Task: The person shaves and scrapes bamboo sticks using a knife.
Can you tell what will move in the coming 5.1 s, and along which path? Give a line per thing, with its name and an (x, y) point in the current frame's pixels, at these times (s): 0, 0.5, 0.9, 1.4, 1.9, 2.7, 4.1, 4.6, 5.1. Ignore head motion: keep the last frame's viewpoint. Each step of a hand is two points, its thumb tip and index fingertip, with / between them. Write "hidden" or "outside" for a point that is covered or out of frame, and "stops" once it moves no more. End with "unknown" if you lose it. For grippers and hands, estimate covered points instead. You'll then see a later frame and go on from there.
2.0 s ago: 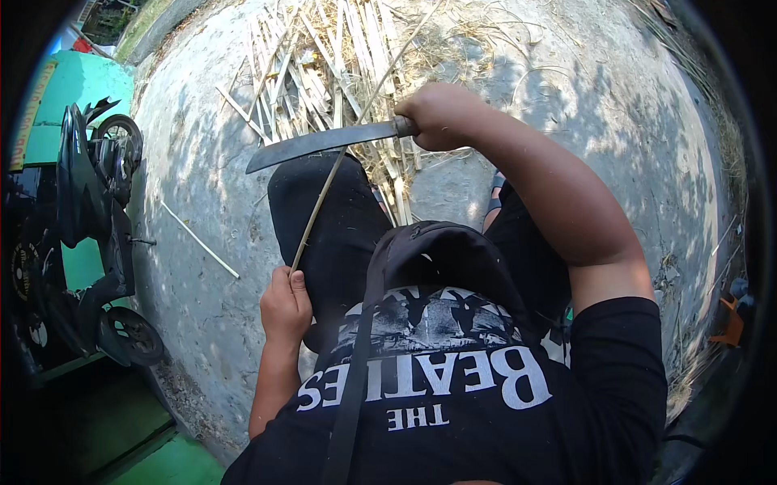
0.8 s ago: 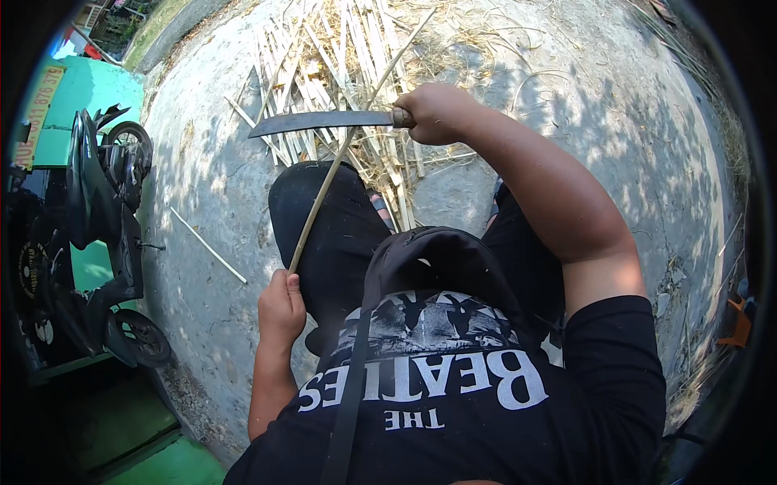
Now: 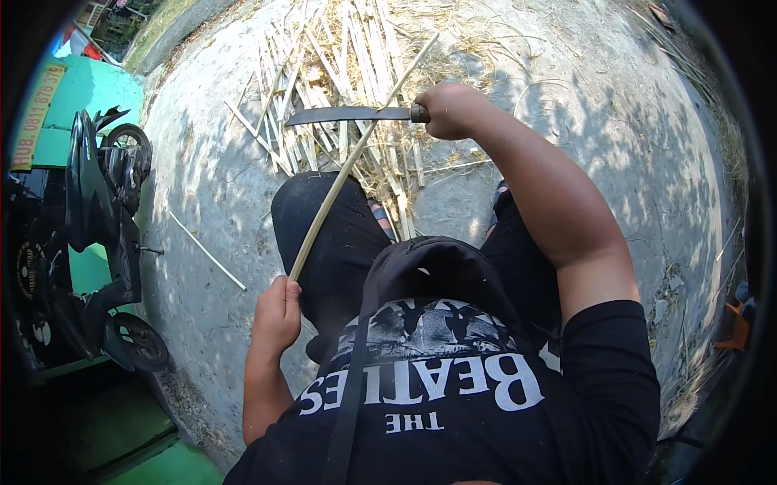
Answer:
long knife with wooden handle: (362, 113) (372, 106) (340, 173) (379, 95) (347, 110) (331, 166) (400, 87) (371, 77) (390, 81)
long thin bamboo stick: (359, 145) (365, 147) (362, 136) (358, 139) (326, 138) (329, 137) (328, 158) (310, 143) (357, 169)
left hand: (295, 281)/(295, 292) (300, 276)/(297, 290) (298, 279)/(299, 294) (298, 285)/(302, 298) (282, 292)/(286, 306) (280, 283)/(282, 299) (260, 297)/(263, 312) (265, 296)/(269, 313) (277, 301)/(275, 316)
right hand: (435, 119)/(430, 116) (441, 117)/(433, 112) (415, 144)/(404, 143) (451, 94)/(456, 88) (426, 104)/(428, 100) (405, 145)/(403, 142) (466, 95)/(461, 93) (442, 109)/(436, 104) (456, 103)/(450, 99)

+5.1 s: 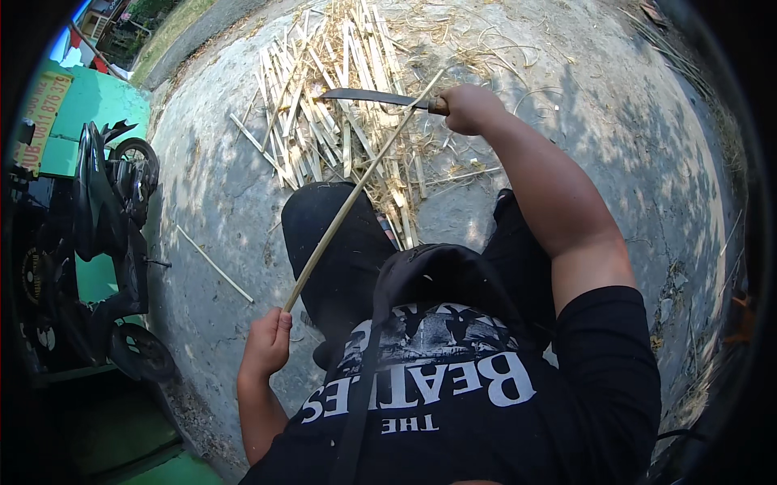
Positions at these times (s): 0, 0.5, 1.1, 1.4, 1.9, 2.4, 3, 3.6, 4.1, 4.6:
long knife with wooden handle: (390, 98) (382, 99) (397, 100) (379, 105) (349, 142) (368, 93) (372, 96) (344, 158) (356, 127) (449, 47)
long thin bamboo stick: (361, 183) (352, 181) (358, 178) (348, 179) (345, 171) (337, 175) (326, 184) stops
left hand: (284, 309)/(282, 324) (276, 313)/(276, 329) (287, 311)/(294, 326) (296, 307)/(303, 318) (295, 300)/(299, 316) (294, 306)/(297, 322) (284, 313)/(288, 330) (283, 310)/(285, 322) (283, 308)/(285, 323) (283, 316)/(286, 331)
right hand: (453, 117)/(446, 114) (446, 123)/(440, 117) (467, 111)/(458, 108) (449, 112)/(443, 109) (425, 144)/(420, 141) (437, 118)/(432, 114) (443, 116)/(438, 112) (421, 135)/(414, 135) (428, 133)/(422, 129) (479, 92)/(481, 87)

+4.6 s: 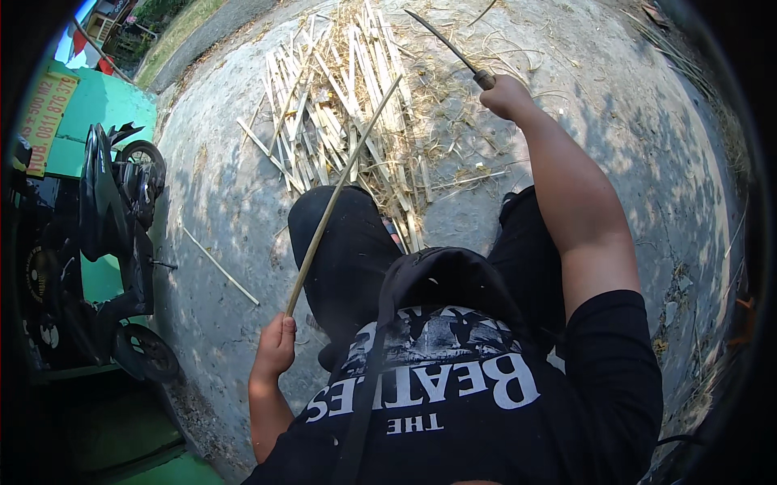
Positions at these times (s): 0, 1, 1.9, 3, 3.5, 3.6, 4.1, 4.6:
long knife with wooden handle: (456, 52) (345, 146) (378, 77) (442, 15) (342, 130) (381, 57) (344, 111) (338, 133)
long thin bamboo stick: (339, 186) (349, 173) (350, 175) (340, 180) (358, 172) (358, 180) (353, 153) (346, 158)
left hand: (290, 317)/(291, 331) (313, 291)/(309, 295) (312, 290)/(309, 294) (303, 296)/(312, 313) (325, 267)/(335, 285) (328, 270)/(337, 289) (320, 279)/(331, 297) (337, 266)/(333, 274)
right hand: (487, 97)/(489, 92) (422, 146)/(419, 141) (442, 108)/(437, 102) (475, 79)/(477, 70) (428, 119)/(429, 113) (449, 99)/(445, 94) (436, 117)/(434, 111) (422, 123)/(423, 118)

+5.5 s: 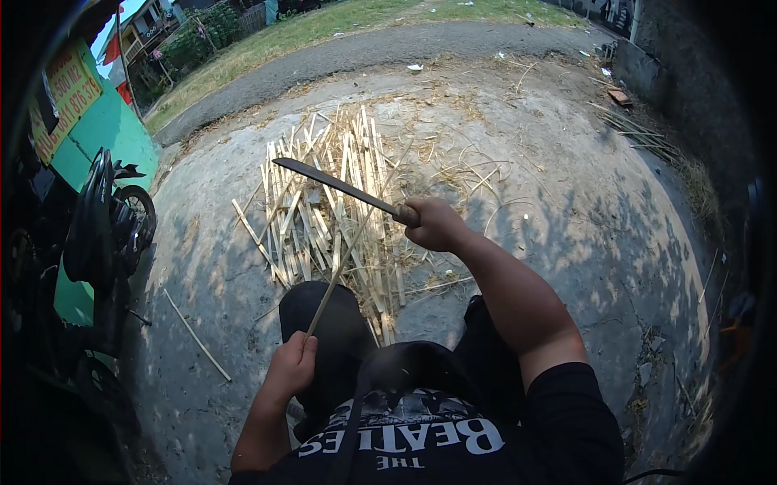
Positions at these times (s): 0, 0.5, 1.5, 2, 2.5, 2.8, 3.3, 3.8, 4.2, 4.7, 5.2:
long knife with wooden handle: (353, 192) (326, 257) (323, 290) (326, 287) (324, 285) (344, 238) (321, 288) (317, 295) (315, 291) (309, 306) (314, 297)
long thin bamboo stick: (357, 238) (369, 271) (369, 248) (360, 259) (342, 262) (346, 264) (349, 263) (351, 258) (345, 258) stops
left hand: (313, 338)/(309, 347) (317, 347)/(310, 345) (302, 373)/(302, 385) (302, 368)/(299, 384) (303, 369)/(300, 385) (304, 367)/(299, 383) (305, 367)/(300, 381) (308, 360)/(302, 374) stops
right hand: (409, 228)/(406, 218) (388, 266)/(387, 257) (382, 272)/(382, 258) (397, 270)/(393, 264) (397, 273)/(392, 268) (405, 261)/(400, 256) (390, 282)/(385, 278) (383, 286)/(380, 279) (380, 285)/(378, 279) (375, 284)/(375, 279) (380, 275)/(379, 271)

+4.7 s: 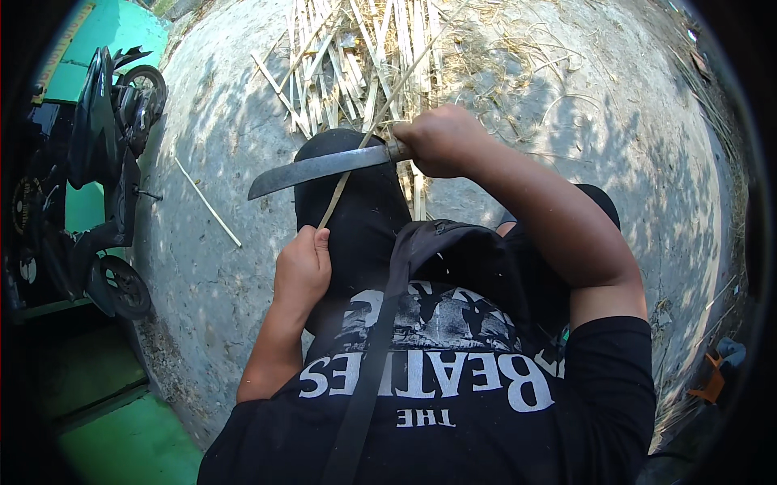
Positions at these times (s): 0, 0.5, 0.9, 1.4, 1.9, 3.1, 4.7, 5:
long knife with wooden handle: (333, 162) (340, 151) (351, 125) (348, 128) (370, 99) (349, 121) (355, 108) (374, 102)
long thin bamboo stick: (382, 110) (385, 108) (389, 107) (388, 106) (385, 104) (389, 105) (388, 91) (398, 92)
right hand: (421, 143)/(421, 137) (429, 133)/(427, 127) (442, 126)/(439, 120) (439, 136)/(435, 129) (449, 121)/(446, 117) (440, 130)/(435, 123) (440, 126)/(437, 120) (453, 118)/(448, 114)

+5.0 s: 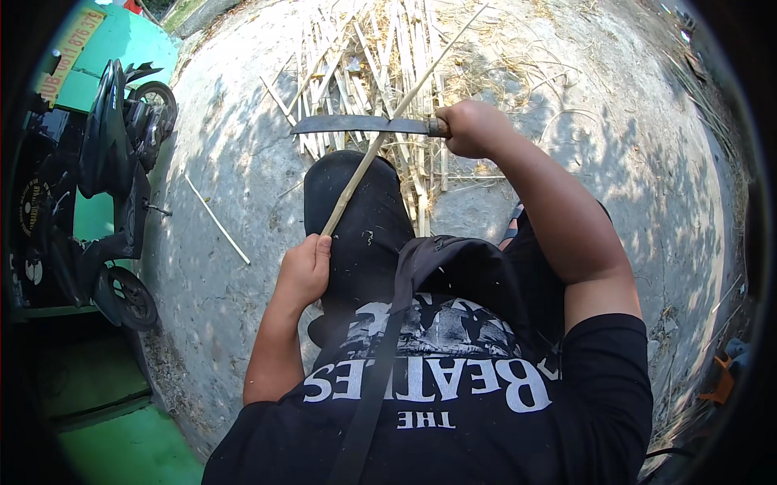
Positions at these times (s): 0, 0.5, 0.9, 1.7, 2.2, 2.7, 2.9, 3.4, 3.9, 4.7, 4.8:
long knife with wooden handle: (375, 124) (404, 83) (390, 82) (354, 162) (356, 145) (363, 143) (377, 114) (364, 112) (387, 92) (459, 47) (450, 54)
long thin bamboo stick: (397, 113) (401, 110) (385, 116) (384, 121) (397, 124) (394, 126) (384, 122) (383, 123) (402, 119) stops
right hand: (450, 136)/(445, 132) (470, 120)/(465, 114) (463, 123)/(458, 119) (442, 153)/(437, 148) (446, 144)/(442, 140) (454, 143)/(446, 139) (455, 140)/(448, 136) (446, 140)/(440, 136) (456, 121)/(461, 118) (484, 111)/(484, 111) (483, 112)/(483, 112)

